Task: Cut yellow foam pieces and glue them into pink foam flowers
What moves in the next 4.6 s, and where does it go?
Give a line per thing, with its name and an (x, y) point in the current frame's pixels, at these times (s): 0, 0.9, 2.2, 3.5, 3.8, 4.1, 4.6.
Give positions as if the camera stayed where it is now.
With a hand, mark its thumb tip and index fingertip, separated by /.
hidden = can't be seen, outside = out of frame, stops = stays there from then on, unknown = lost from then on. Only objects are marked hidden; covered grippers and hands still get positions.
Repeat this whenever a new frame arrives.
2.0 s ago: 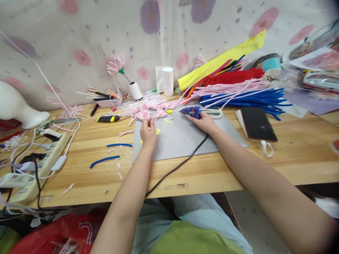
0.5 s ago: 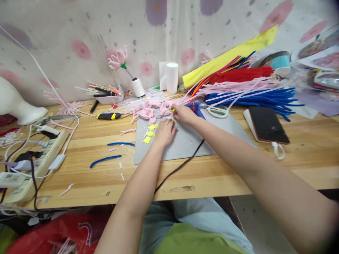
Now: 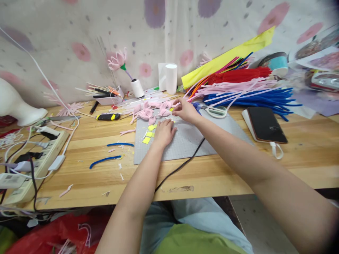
left hand: (176, 128)/(175, 123) (172, 136)/(174, 131) (163, 128)/(165, 118) (165, 127)/(169, 121) (163, 125)/(166, 119) (158, 124)/(159, 118) (139, 123)/(134, 120)
right hand: (173, 114)/(173, 106) (176, 132)/(177, 128) (180, 125)/(173, 125) (182, 123)/(175, 121) (181, 125)/(173, 123) (175, 127)/(168, 126) (180, 125)/(173, 123)

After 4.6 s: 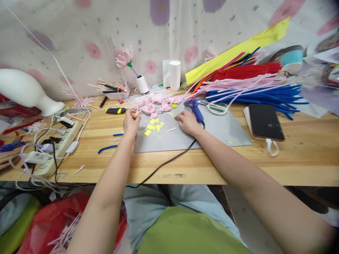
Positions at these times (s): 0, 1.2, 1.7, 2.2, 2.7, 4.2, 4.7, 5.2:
left hand: (141, 116)/(137, 114) (152, 123)/(150, 115) (167, 128)/(169, 122) (141, 119)/(140, 115) (171, 129)/(169, 119) (116, 118)/(115, 116) (139, 118)/(138, 118) (159, 125)/(160, 117)
right hand: (180, 120)/(174, 118) (180, 120)/(175, 115) (171, 126)/(170, 127) (172, 127)/(171, 127) (173, 127)/(172, 128) (142, 120)/(143, 119) (166, 115)/(166, 116) (178, 122)/(174, 117)

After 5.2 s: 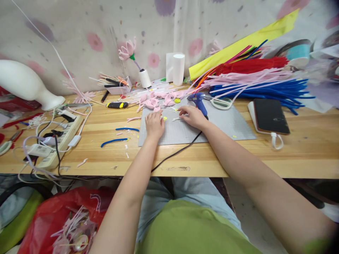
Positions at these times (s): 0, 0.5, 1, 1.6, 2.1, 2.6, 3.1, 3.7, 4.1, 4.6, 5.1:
blue hot glue gun: (198, 99) (198, 99) (198, 99) (198, 99) (198, 99) (198, 99) (198, 99) (198, 99) (197, 97) (183, 113) (180, 114)
left hand: (162, 119)/(163, 111) (178, 119)/(177, 109) (177, 119)/(173, 108) (173, 120)/(171, 106) (171, 120)/(172, 112) (171, 120)/(171, 112) (174, 120)/(176, 117) (156, 115)/(157, 115) (161, 119)/(162, 119) stops
right hand: (181, 117)/(177, 112) (181, 117)/(176, 112) (181, 117)/(177, 111) (182, 113)/(180, 108) (178, 116)/(175, 112) (176, 116)/(175, 110) (175, 117)/(174, 112) (198, 106)/(205, 107) (191, 106)/(194, 105) (179, 120)/(181, 120) (177, 121)/(178, 120)

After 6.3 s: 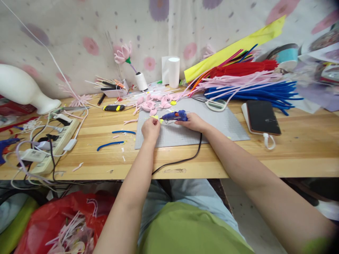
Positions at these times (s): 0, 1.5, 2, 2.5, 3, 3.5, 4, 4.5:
blue hot glue gun: (177, 116) (194, 103) stops
small yellow foam piece: (160, 121) (151, 119) (150, 120) (150, 120) (165, 118) stops
small bunch of thin white stems: (172, 123) (172, 123) (157, 124) (161, 121) (166, 119) (166, 120) stops
left hand: (157, 122)/(158, 122) (149, 119)/(149, 120) (147, 119)/(147, 120) (147, 119)/(147, 120) (165, 119)/(163, 121) stops
right hand: (174, 123)/(176, 122) (171, 118)/(168, 112) (160, 124)/(155, 120) (160, 125)/(155, 120) (168, 117)/(175, 112) (166, 117)/(174, 113) (167, 117)/(173, 114) (167, 120)/(171, 114)

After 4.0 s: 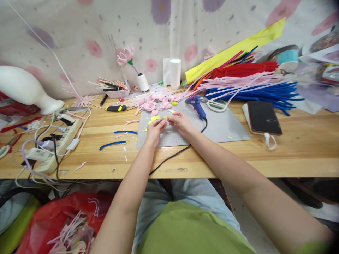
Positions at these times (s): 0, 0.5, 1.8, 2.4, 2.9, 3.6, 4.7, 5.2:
left hand: (166, 120)/(165, 119) (165, 119)/(164, 120) (168, 122)/(167, 123) (166, 123)/(166, 123) (164, 123)/(166, 121) (168, 122)/(165, 115) (165, 119)/(160, 116) (164, 118)/(155, 116)
right hand: (168, 117)/(175, 114) (168, 120)/(172, 114) (166, 120)/(173, 116) (167, 116)/(170, 117) (167, 119)/(169, 117) (166, 117)/(169, 115) (168, 120)/(170, 113) (164, 123)/(168, 116)

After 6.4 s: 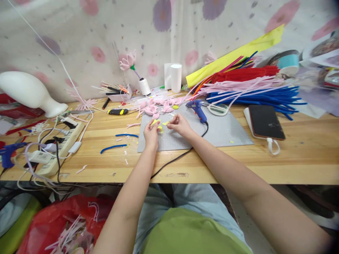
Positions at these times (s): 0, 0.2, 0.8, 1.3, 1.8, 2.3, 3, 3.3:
left hand: (160, 121)/(156, 118) (163, 123)/(159, 119) (166, 124)/(160, 119) (166, 124)/(156, 123) (166, 122)/(153, 124) (165, 123)/(154, 122) stops

